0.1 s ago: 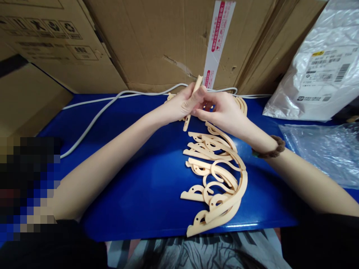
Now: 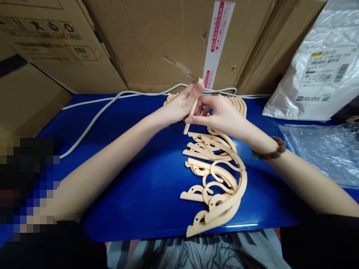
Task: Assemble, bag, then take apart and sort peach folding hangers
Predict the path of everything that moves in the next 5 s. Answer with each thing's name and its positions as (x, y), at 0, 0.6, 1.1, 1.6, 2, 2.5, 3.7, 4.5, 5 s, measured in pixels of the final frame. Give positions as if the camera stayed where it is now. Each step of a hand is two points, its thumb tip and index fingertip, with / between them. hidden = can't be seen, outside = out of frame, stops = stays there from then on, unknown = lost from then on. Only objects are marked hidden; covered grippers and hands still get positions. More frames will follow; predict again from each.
peach curved hanger arm segment: (196, 101) (209, 76) (213, 81) (219, 79) (241, 80) (241, 67) (207, 92) (231, 105) (231, 107)
peach hanger end piece with clip: (187, 126) (219, 111) (231, 136) (258, 136) (267, 128) (228, 129) (200, 88) (205, 83) (205, 80)
peach hanger hook: hidden (198, 101) (198, 111) (208, 102) (204, 99) (204, 111) stops
left hand: (211, 77)/(204, 104) (204, 79)/(197, 100) (209, 82)/(192, 105) (216, 75)/(207, 101) (205, 98)/(204, 109) (212, 83)/(212, 104) (198, 85)/(198, 102) (204, 81)/(200, 101) (205, 81)/(200, 102)
right hand: (186, 119)/(195, 118) (212, 81)/(208, 81) (217, 88)/(210, 79) (222, 89)/(213, 86) (240, 69)/(229, 72) (245, 55)/(246, 53) (217, 101)/(209, 96) (231, 96)/(232, 102) (226, 96)/(230, 101)

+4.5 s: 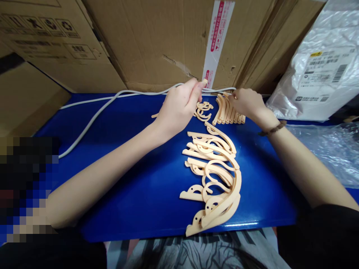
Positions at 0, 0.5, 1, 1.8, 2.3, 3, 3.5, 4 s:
peach hanger end piece with clip: (204, 83) (205, 80) (204, 82) (202, 85) (194, 97) (193, 102) (190, 97) (183, 108)
left hand: (204, 81)/(200, 101) (205, 81)/(200, 102) (205, 82)/(199, 103) (198, 90)/(200, 102) (202, 90)/(197, 95) (197, 91)/(189, 87) (192, 89)/(184, 87) (183, 86)/(182, 83)
right hand: (230, 96)/(232, 102) (226, 96)/(230, 101) (223, 98)/(226, 95) (193, 111)/(205, 114) (197, 95)/(202, 95) (203, 92)/(201, 104) (199, 108)/(201, 109) (207, 106)/(206, 108)

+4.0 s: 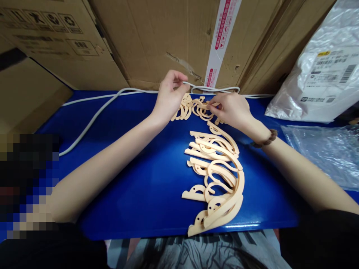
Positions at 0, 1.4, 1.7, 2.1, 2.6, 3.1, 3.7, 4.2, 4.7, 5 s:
peach curved hanger arm segment: hidden hidden hidden hidden (237, 105) (232, 86) (216, 103) (216, 101) stops
left hand: (187, 85)/(185, 82) (205, 119)/(203, 108) (204, 119)/(203, 108) (204, 121)/(204, 109) (204, 121)/(203, 109) (208, 117)/(208, 102) (210, 107)/(213, 115) (216, 111)/(217, 116) (204, 107)/(215, 115) (208, 105)/(217, 113)
right hand: (210, 105)/(209, 107) (232, 111)/(237, 110) (230, 109)/(238, 113) (235, 105)/(240, 111) (235, 107)/(241, 110) (234, 99)/(239, 101) (221, 102)/(214, 97) (222, 97)/(219, 94) (212, 109)/(215, 75) (217, 88)/(211, 73)

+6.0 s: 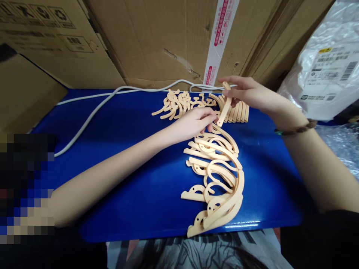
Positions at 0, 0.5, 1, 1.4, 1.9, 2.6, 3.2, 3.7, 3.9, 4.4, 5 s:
peach curved hanger arm segment: (227, 105) (228, 112) (230, 113) (229, 114) (229, 114) (229, 118) (230, 112) (227, 112) stops
peach curved hanger arm segment: (218, 100) (218, 100) (218, 100) (218, 102) (219, 103) (220, 108) (219, 111) (219, 107) (220, 107) (220, 109) (222, 102)
left hand: (214, 117)/(217, 125) (215, 122)/(217, 130) (211, 117)/(215, 108) (218, 121)/(216, 114) (214, 118)/(214, 113) (225, 119)/(223, 107) (222, 124)/(228, 107) (219, 120)/(219, 111) (219, 118)/(219, 110) (218, 106)/(220, 101) (222, 117)/(224, 112)
right hand: (222, 93)/(215, 84) (223, 101)/(220, 96) (222, 105)/(218, 99) (219, 106)/(218, 100) (219, 106)/(217, 100) (219, 109)/(218, 106) (227, 96)/(227, 94) (227, 102)/(226, 96) (224, 101)/(224, 95) (224, 100)/(224, 95) (227, 100)/(225, 95)

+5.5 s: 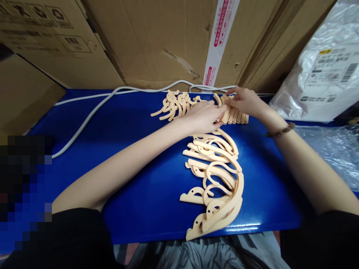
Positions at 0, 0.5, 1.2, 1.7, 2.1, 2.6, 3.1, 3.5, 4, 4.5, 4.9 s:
peach folding hanger: (240, 180) (240, 180) (240, 180) (240, 180) (240, 180) (240, 180) (240, 180) (240, 180) (239, 178) (242, 175) (246, 166)
peach folding hanger: (233, 214) (233, 214) (233, 214) (233, 214) (233, 214) (233, 214) (233, 214) (233, 214) (233, 214) (236, 198) (238, 197)
peach folding hanger: (224, 140) (224, 140) (224, 140) (224, 140) (224, 140) (224, 140) (224, 140) (224, 140) (218, 137) (216, 144) (223, 149)
left hand: (220, 122)/(219, 118) (221, 121)/(220, 111) (217, 117)/(222, 109) (217, 119)/(222, 111) (218, 118)/(222, 110) (219, 118)/(222, 112) (222, 120)/(226, 108) (211, 128)/(220, 121) (222, 227)/(229, 160) (208, 202)/(237, 187) (221, 168)/(232, 128)
right hand: (225, 101)/(224, 94) (225, 101)/(224, 96) (225, 104)/(224, 97) (226, 104)/(224, 96) (227, 103)/(226, 95) (226, 101)/(225, 96) (234, 85)/(235, 70) (220, 151)/(215, 143) (221, 146)/(215, 138) (223, 151)/(215, 145) (228, 142)/(226, 141)

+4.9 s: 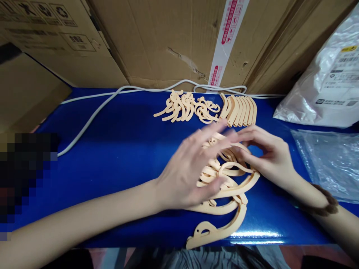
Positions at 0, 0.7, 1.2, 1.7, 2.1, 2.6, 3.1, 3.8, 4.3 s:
peach folding hanger: (252, 176) (298, 116) (278, 128) (306, 111) (303, 111) (297, 110) (302, 111) (308, 109) (277, 128)
peach hanger end piece with clip: hidden (241, 95) (216, 97) (189, 112) hidden hidden hidden hidden hidden
left hand: (225, 177)/(238, 135) (257, 19)/(245, 74) (222, 73)/(215, 80) (198, 97)/(200, 87) (214, 120)/(214, 118) (213, 115)/(217, 123) (223, 128)/(229, 104) (219, 128)/(230, 112) (221, 126)/(231, 109)
right hand: (233, 148)/(231, 147) (274, 51)/(273, 25) (243, 74)/(239, 94) (266, 60)/(252, 65) (265, 60)/(248, 67) (262, 61)/(248, 66) (269, 58)/(252, 62) (273, 59)/(262, 67) (247, 103)/(248, 112)

